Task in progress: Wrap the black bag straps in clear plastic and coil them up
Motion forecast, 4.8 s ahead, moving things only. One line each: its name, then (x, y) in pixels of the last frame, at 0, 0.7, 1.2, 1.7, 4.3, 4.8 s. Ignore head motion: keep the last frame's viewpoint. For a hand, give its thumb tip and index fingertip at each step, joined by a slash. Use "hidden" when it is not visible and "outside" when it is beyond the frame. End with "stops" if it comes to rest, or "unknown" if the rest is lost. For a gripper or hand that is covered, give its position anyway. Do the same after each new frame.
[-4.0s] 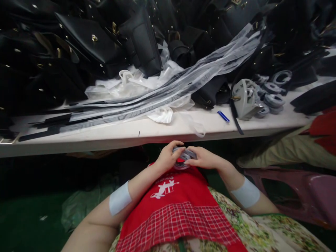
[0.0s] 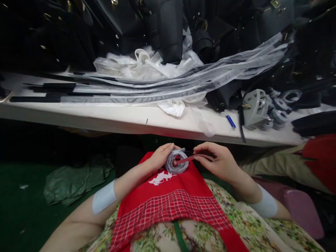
coiled black strap in clear plastic: (177, 162) (181, 167) (188, 170) (189, 170) hidden hidden
small white paper strip: (192, 157) (186, 163) (189, 158) (189, 158) hidden hidden
left hand: (176, 144)/(180, 150) (183, 151)/(187, 155) (192, 165)/(191, 165) (190, 159)/(188, 166) unknown
right hand: (197, 157)/(194, 153) (186, 164)/(182, 165) (189, 155)/(192, 155) (189, 153)/(186, 155) (275, 117)/(270, 120) (263, 122)/(261, 126)

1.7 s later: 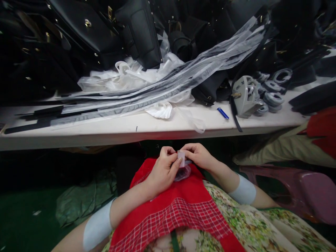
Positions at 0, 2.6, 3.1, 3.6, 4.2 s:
coiled black strap in clear plastic: (182, 170) hidden hidden (183, 147) (175, 145)
small white paper strip: (181, 158) hidden hidden (182, 148) (174, 146)
piece of clear tape: hidden hidden (256, 107) (229, 118) (177, 148)
right hand: (180, 153)/(178, 156) (265, 99)/(261, 103) (255, 107)/(254, 112) (232, 118)/(227, 123) (177, 147)/(179, 151)

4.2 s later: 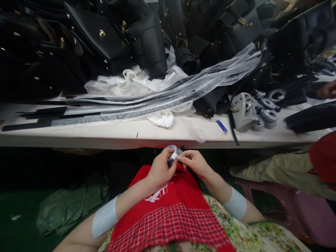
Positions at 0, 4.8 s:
left hand: (175, 160)/(176, 152) (118, 97)/(115, 98)
right hand: (177, 157)/(178, 161) (194, 145)/(190, 145)

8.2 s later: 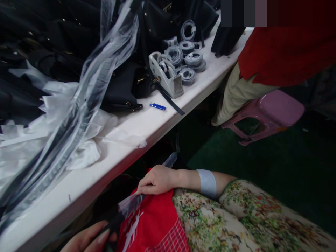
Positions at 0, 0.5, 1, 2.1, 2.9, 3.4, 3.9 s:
black strap in clear plastic sleeve: (131, 204) (119, 197) (103, 210) (110, 182) (117, 203) (111, 198) (99, 192)
right hand: (139, 193)/(137, 195) (138, 194)/(139, 189) (128, 225)/(133, 227) (118, 192)/(123, 196) (128, 191)/(126, 182) (119, 218)/(123, 221) (123, 215)/(122, 212)

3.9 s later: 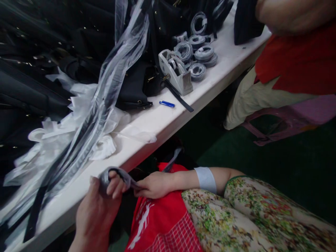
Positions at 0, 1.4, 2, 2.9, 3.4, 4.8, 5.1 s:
black strap in clear plastic sleeve: (117, 179) (114, 178) (104, 189) (122, 181) (142, 200) hidden (128, 210)
small white paper strip: hidden hidden hidden hidden hidden (28, 153) (100, 208)
left hand: (98, 177)/(115, 183) (124, 179)/(128, 175) (83, 180)/(93, 196) (104, 179)/(116, 168) (135, 194)/(141, 186) unknown
right hand: (136, 202)/(136, 200) (120, 175)/(129, 181) (111, 185)/(116, 191) (123, 183)/(126, 176) (141, 202)/(144, 194) (32, 149)/(40, 147) (103, 202)/(102, 197)

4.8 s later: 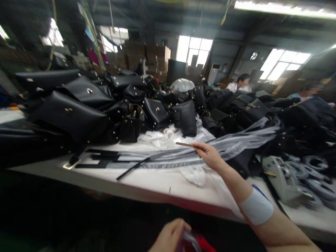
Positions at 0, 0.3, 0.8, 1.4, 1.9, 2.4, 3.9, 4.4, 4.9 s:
black strap in clear plastic sleeve: hidden outside outside outside outside outside hidden hidden (228, 235)
small white paper strip: (187, 145) (201, 226) (204, 233) (208, 242) (204, 239) (208, 240) hidden hidden (232, 241)
right hand: (195, 148)/(190, 146) (213, 227)/(206, 218) outside (205, 224)/(206, 232) (205, 232)/(201, 235) (209, 243)/(206, 241) (305, 181)/(301, 186) unknown

